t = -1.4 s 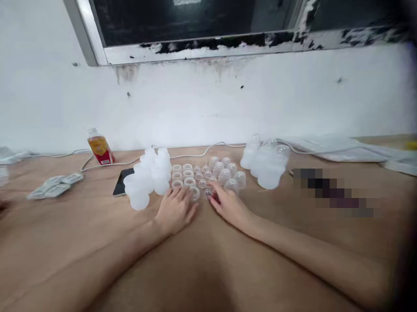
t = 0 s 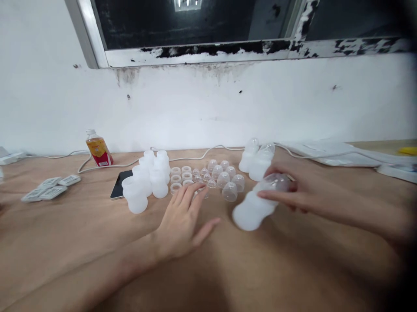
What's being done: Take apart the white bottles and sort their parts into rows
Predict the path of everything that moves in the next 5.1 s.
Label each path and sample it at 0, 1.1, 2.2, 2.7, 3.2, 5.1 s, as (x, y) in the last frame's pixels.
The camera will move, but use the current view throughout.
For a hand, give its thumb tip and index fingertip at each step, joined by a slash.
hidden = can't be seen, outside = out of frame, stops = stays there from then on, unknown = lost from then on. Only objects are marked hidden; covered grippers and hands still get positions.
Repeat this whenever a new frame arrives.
white bottle body: (251, 211) (179, 211) (183, 202) (183, 203) (167, 222) (154, 193)
clear dome cap: (276, 185) (227, 191) (242, 189) stops
translucent screw ring: (267, 192) (191, 207) (196, 199) (196, 199) (200, 197) hidden
clear silicone nipple: hidden (200, 202) (203, 197) (203, 197) (206, 197) (212, 181)
left hand: (216, 221)/(210, 189) (188, 222)/(187, 199) (195, 215)/(188, 192) (195, 212)/(191, 197) (179, 215)/(183, 207) unknown
right hand: (258, 192)/(262, 183) (225, 196)/(225, 181) (206, 205)/(198, 194) (208, 201)/(200, 197) (214, 203)/(207, 197) (212, 188)/(209, 179)

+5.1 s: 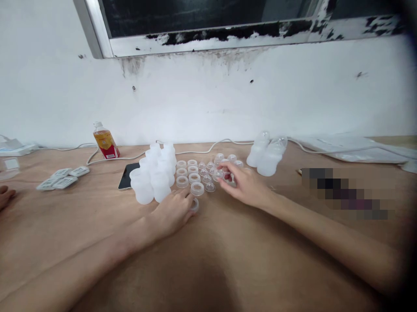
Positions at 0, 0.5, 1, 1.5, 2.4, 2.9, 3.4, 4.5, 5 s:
white bottle body: (268, 163) (268, 163) (268, 163) (268, 163) (277, 165) (220, 210) (182, 216) (198, 203) (194, 209)
clear dome cap: (280, 144) (280, 144) (280, 144) (280, 144) (300, 153) (264, 203) (266, 206) (254, 195) (254, 195)
translucent screw ring: (276, 151) (276, 151) (276, 151) (276, 151) (292, 156) (247, 205) (204, 206) (220, 195) (217, 197)
clear silicone nipple: (222, 175) (220, 183) (220, 184) (220, 185) (223, 187) (223, 187) (223, 187) hidden hidden
clear silicone nipple: hidden hidden hidden hidden hidden hidden (214, 201) (229, 192) (225, 192)
right hand: (220, 183)/(216, 174) (218, 186)/(222, 182) (220, 186)/(222, 181) (218, 189)/(222, 184) (286, 157)/(295, 147) (259, 210)/(243, 195) (266, 203)/(262, 186) (235, 202)/(222, 190) (227, 194)/(217, 190)

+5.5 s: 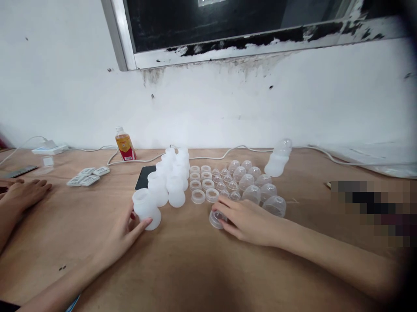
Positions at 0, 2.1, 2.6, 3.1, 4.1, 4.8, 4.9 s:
white bottle body: (147, 211) (165, 200) stops
translucent screw ring: (218, 218) (215, 218) (217, 214) (219, 211) (219, 207) stops
translucent screw ring: (281, 153) (281, 153) (281, 153) (281, 153) (281, 153) (284, 184) (284, 188)
clear silicone nipple: (221, 215) (218, 215) (221, 212) (224, 209) (232, 206) stops
right hand: (224, 219)/(218, 215) (218, 219)/(213, 215) (216, 214)/(214, 212) (225, 205)/(224, 206) (233, 208)/(236, 207) (275, 144)/(287, 131) (276, 147)/(287, 136)

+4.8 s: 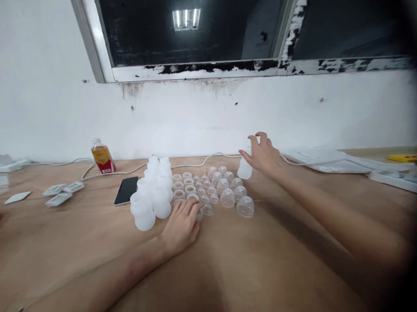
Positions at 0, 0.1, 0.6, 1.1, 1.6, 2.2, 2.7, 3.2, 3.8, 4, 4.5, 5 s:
white bottle body: (246, 168) (246, 168) (227, 240) (199, 245) (186, 229) (195, 226) (202, 219) (194, 222) (191, 250) (176, 250) (165, 221) (164, 212)
clear dome cap: (252, 149) (253, 149) (266, 223) (270, 223) (231, 214) (238, 208) stops
translucent screw ring: (248, 185) (248, 189) (249, 227) (219, 239) (199, 218) (210, 219) (216, 216) (214, 212) (218, 232) (218, 225) (211, 248) (204, 244)
clear silicone nipple: hidden hidden hidden (232, 235) (207, 210) (218, 214) (220, 211) (223, 208) (227, 229) (228, 224) (214, 246) (205, 240)
left hand: (197, 221)/(204, 207) (197, 221)/(204, 208) (234, 267)/(221, 204) (200, 264)/(207, 231) (194, 243)/(193, 214) (198, 240)/(197, 212) (203, 230)/(199, 213) (208, 233)/(196, 218) (199, 258)/(203, 236) (177, 259)/(179, 221) (171, 228)/(160, 200) (167, 215)/(162, 191)
right hand: (241, 152)/(249, 141) (243, 155)/(251, 145) (241, 227)/(257, 219) (260, 218)/(264, 218) (228, 221)/(235, 203) (230, 213)/(227, 194) (211, 215)/(208, 212) (244, 244)/(229, 229) (235, 229)/(215, 225) (236, 231)/(213, 223) (216, 251)/(213, 245) (204, 244)/(206, 237)

